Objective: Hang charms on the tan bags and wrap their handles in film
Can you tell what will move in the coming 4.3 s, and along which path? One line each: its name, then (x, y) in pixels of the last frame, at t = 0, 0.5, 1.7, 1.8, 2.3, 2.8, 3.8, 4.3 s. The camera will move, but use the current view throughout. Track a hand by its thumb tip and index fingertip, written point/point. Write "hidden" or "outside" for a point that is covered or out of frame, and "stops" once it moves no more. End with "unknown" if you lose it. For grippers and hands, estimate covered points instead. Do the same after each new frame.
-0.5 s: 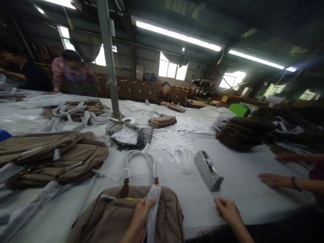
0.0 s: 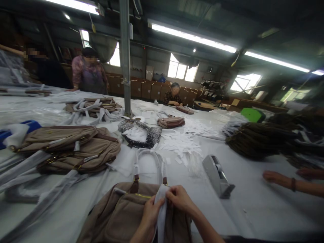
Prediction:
left hand: (166, 198)/(165, 195) (166, 197)/(165, 198) (166, 197)/(165, 196) (166, 197)/(166, 197) (167, 196)/(166, 199) (165, 195)/(166, 199) (166, 197)/(168, 203) (166, 198)/(169, 202)
right hand: (168, 194)/(168, 202) (164, 188)/(169, 199) (169, 187)/(170, 193) (165, 188)/(167, 195) (164, 186)/(168, 198) (165, 186)/(168, 189) (172, 196)/(171, 207) (161, 214)/(159, 215)

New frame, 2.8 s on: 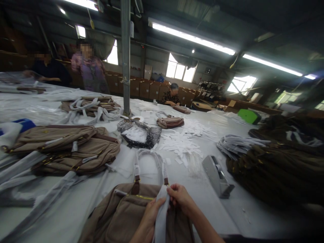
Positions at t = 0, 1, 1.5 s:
right hand: (167, 186)/(170, 190) (174, 196)/(173, 208) (163, 214)/(161, 216)

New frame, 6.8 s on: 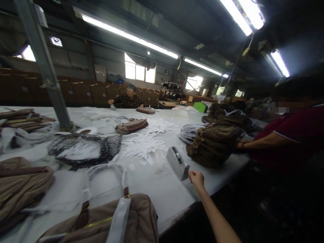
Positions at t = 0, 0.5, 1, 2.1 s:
right hand: (190, 172)/(189, 176) (149, 222)/(150, 230) outside outside

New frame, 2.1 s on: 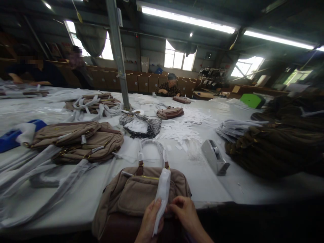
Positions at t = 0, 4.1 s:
tan bag with film-wrapped handles: (143, 201) (61, 131)
left hand: (161, 197)/(165, 206) (59, 147)/(64, 147)
right hand: (171, 204)/(173, 207) (116, 152)/(122, 155)

